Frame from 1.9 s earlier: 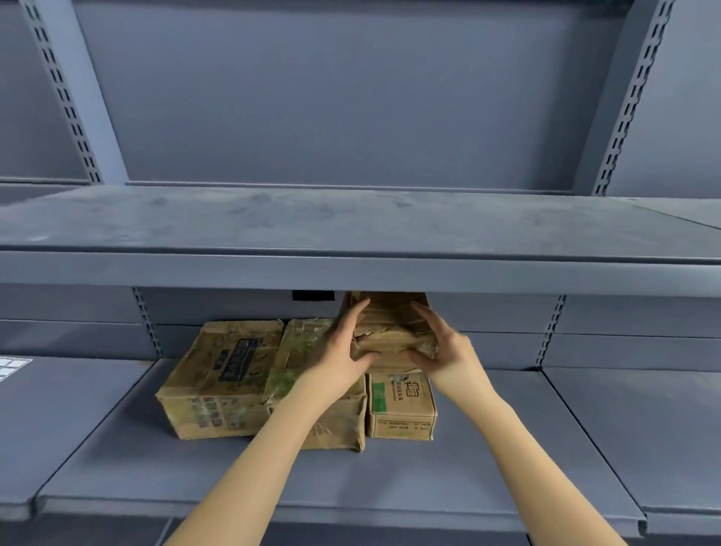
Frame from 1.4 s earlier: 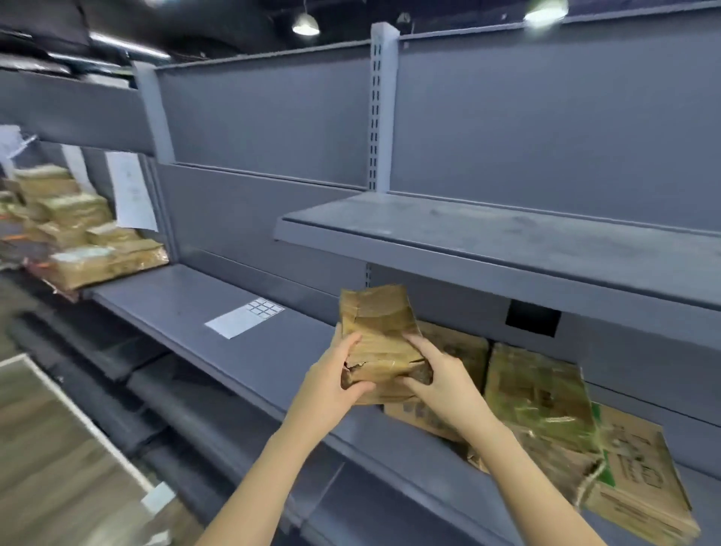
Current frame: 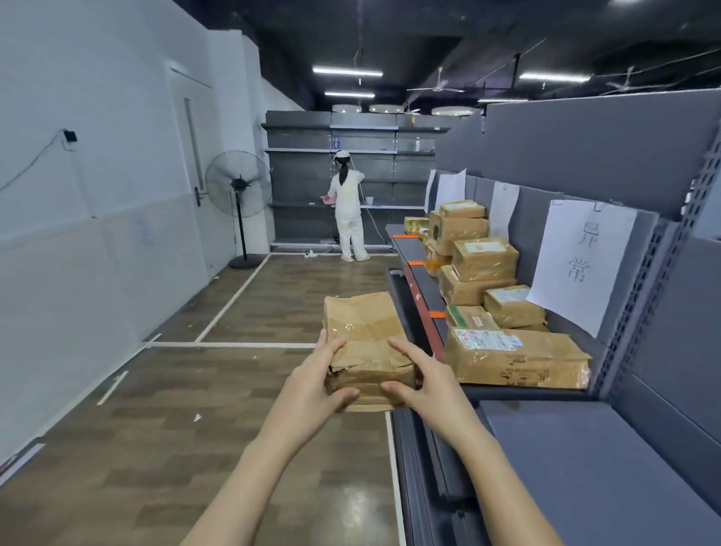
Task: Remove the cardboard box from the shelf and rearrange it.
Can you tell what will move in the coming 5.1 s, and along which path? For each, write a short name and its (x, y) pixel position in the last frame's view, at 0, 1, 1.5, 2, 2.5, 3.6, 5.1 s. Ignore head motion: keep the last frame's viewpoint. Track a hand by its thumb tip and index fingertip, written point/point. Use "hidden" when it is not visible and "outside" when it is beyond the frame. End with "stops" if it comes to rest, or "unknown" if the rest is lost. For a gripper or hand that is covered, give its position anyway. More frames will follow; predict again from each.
taped brown cardboard box with white shipping label: (367, 349) (318, 230) (347, 205) (370, 201) (377, 191) (401, 195) (393, 198)
left hand: (359, 391)/(348, 331) (312, 243)/(310, 222) (342, 217)/(342, 201) (366, 210)/(367, 197) (373, 199)/(376, 189) (398, 197)/(404, 192) (393, 192)/(398, 183)
right hand: (381, 384)/(385, 335) (322, 240)/(331, 220) (349, 213)/(357, 199) (372, 208)/(377, 196) (376, 191)/(386, 188) (398, 196)/(400, 195) (401, 193)/(401, 190)

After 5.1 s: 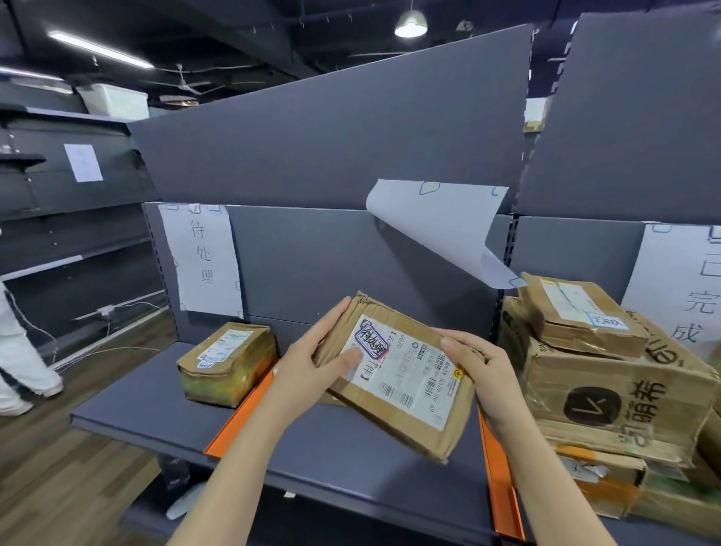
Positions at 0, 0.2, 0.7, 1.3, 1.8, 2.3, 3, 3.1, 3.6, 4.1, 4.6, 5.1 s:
taped brown cardboard box with white shipping label: (400, 377) (392, 365) (386, 344) (346, 373) (266, 380) (74, 350) (83, 352) (95, 352) (122, 359) (152, 343) (173, 333) (152, 329)
left hand: (361, 349)/(351, 297) (348, 343)/(338, 298) (369, 375)/(323, 306) (334, 414)/(283, 349) (255, 415)/(213, 363) (78, 377)/(54, 336) (81, 372)/(78, 337) (90, 371)/(94, 339) (117, 372)/(121, 344) (152, 348)/(157, 332) (172, 340)/(172, 328) (199, 321)/(208, 307)
right hand: (434, 340)/(426, 330) (445, 337)/(452, 318) (416, 387)/(427, 350) (377, 416)/(382, 389) (303, 419)/(301, 399) (100, 391)/(113, 361) (110, 377)/(131, 337) (119, 376)/(145, 343) (131, 417)/(154, 392) (180, 356)/(195, 349) (199, 346)/(208, 343) (209, 333)/(224, 324)

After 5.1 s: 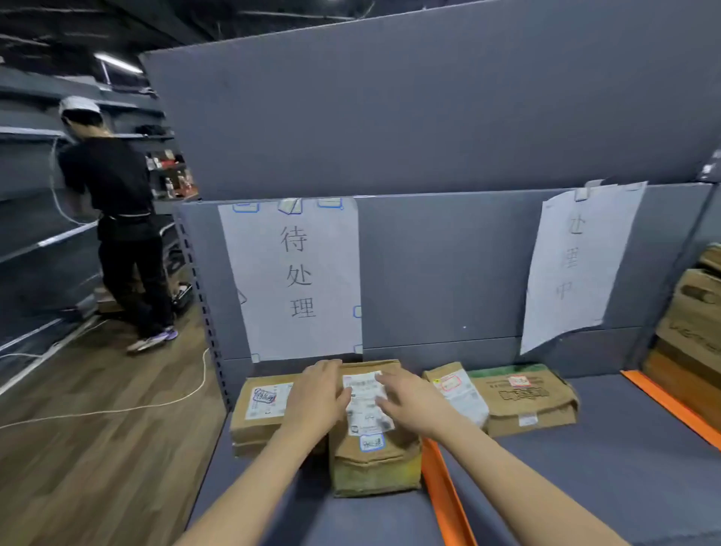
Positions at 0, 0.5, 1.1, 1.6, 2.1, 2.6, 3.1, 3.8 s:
left hand: (347, 379)/(339, 353) outside outside outside outside outside outside outside
right hand: (376, 394)/(375, 373) outside outside outside outside outside outside outside

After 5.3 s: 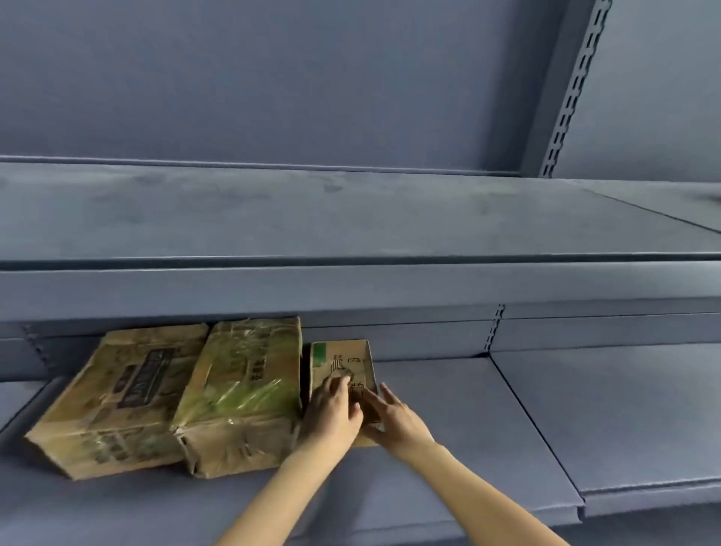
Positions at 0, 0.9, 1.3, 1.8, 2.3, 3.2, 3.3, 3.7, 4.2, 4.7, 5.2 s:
small cardboard box with green stripe: (342, 377) (359, 338) (165, 367) outside hidden hidden hidden hidden hidden hidden hidden
left hand: (357, 393)/(345, 364) (357, 369)/(320, 322) (183, 432)/(111, 382) outside unknown
right hand: (360, 425)/(359, 380) (372, 375)/(377, 324) (201, 419)/(191, 355) outside unknown

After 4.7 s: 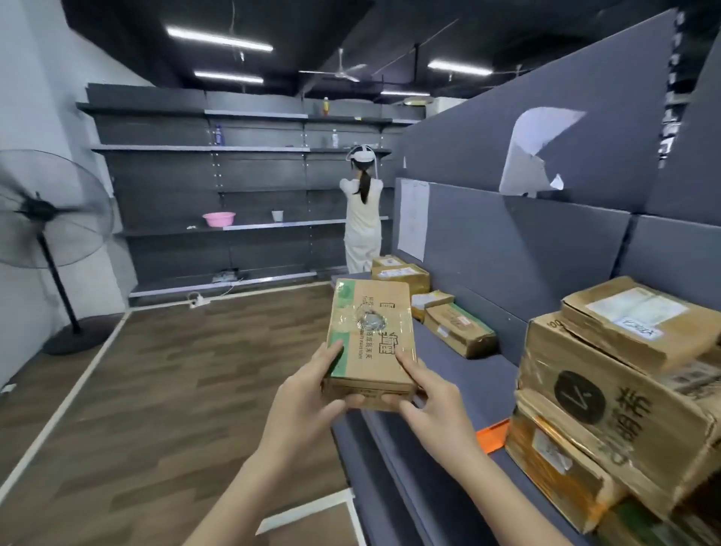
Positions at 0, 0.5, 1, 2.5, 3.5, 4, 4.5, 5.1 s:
small cardboard box with green stripe: (372, 341) (432, 292) (406, 279) (420, 271) (402, 253) (413, 259) (412, 268) (347, 277)
left hand: (363, 401)/(343, 334) (419, 317)/(421, 284) (405, 289)/(415, 287) (417, 288)/(422, 258) (418, 264)/(409, 232) (412, 257)/(414, 234) (401, 288)/(399, 250) (332, 302)/(328, 269)
right hand: (392, 397)/(395, 342) (438, 341)/(453, 305) (406, 327)/(421, 296) (453, 296)/(503, 289) (415, 307)/(455, 288) (461, 297)/(490, 296) (438, 327)/(477, 293) (364, 314)/(387, 285)

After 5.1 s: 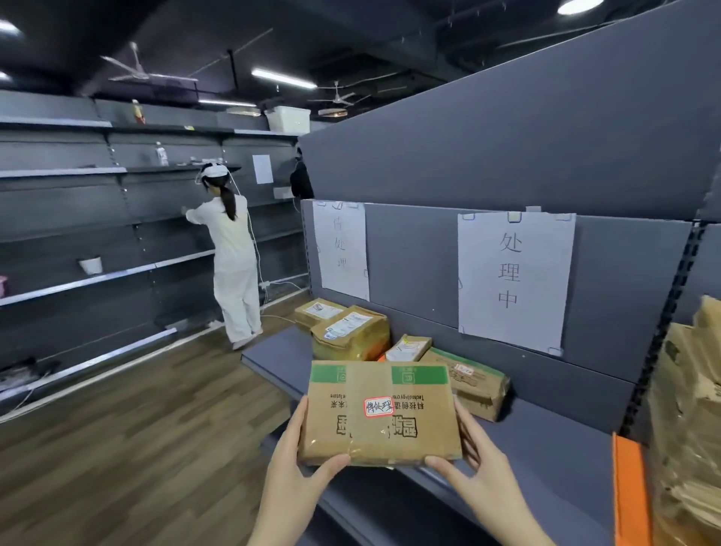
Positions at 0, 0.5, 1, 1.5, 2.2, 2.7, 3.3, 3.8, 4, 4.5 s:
small cardboard box with green stripe: (381, 412) (239, 357) (260, 305) (297, 277) (299, 284) (290, 285) hidden hidden hidden hidden
left hand: (349, 461)/(313, 395) (226, 388)/(207, 346) (252, 328)/(241, 300) (292, 293)/(290, 274) (298, 293)/(300, 280) (325, 289)/(334, 277) (504, 390)/(555, 383) unknown
right hand: (424, 464)/(447, 398) (278, 388)/(304, 346) (290, 334)/(306, 305) (314, 299)/(323, 281) (310, 294)/(325, 291) (339, 301)/(358, 295) (543, 433)/(587, 419) unknown

